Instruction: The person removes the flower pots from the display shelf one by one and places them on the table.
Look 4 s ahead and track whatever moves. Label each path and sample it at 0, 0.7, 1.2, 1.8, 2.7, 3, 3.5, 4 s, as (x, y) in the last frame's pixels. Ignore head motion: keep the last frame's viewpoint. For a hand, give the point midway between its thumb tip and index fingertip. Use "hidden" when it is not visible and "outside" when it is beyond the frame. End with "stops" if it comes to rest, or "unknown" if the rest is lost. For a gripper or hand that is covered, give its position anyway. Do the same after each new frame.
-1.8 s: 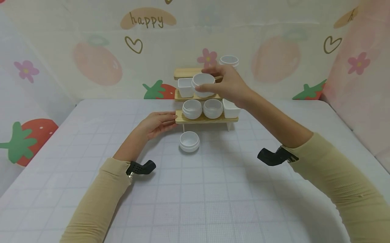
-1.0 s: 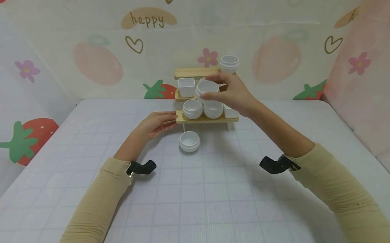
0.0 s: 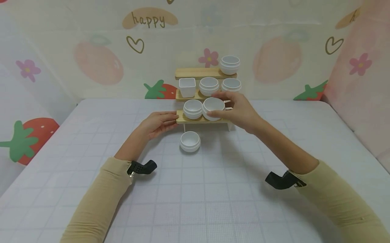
round white flower pot: (213, 109) (215, 119) (215, 126) (215, 130) (214, 136) (213, 139) stops
right hand: (207, 106) (208, 116) (208, 122) (208, 126) (208, 132) (207, 135) (206, 138) (206, 139)

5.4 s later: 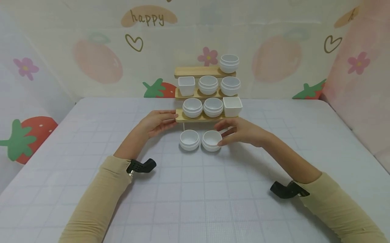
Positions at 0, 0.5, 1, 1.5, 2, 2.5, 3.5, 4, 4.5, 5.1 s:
right hand: (213, 135) (217, 131) (223, 124) (229, 114) (233, 107) (235, 96) (237, 79) (236, 74) (235, 69) (234, 64)

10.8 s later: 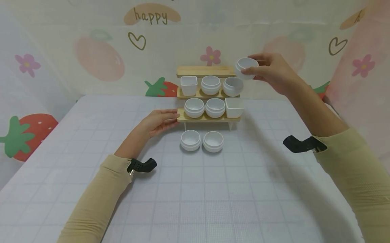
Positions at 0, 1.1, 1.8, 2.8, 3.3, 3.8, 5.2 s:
round white flower pot: (247, 68) (249, 80) (249, 94) (245, 112) (242, 119) (240, 125) (237, 137)
right hand: (237, 69) (240, 80) (241, 93) (237, 110) (235, 117) (233, 122) (230, 133)

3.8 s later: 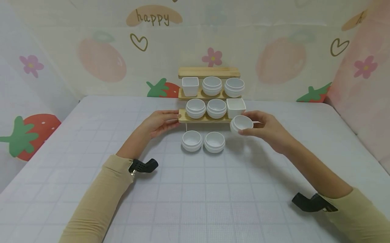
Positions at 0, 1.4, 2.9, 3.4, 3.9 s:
round white flower pot: (241, 126) (238, 137) (238, 143) stops
right hand: (234, 123) (231, 134) (231, 140) (233, 139) (236, 136)

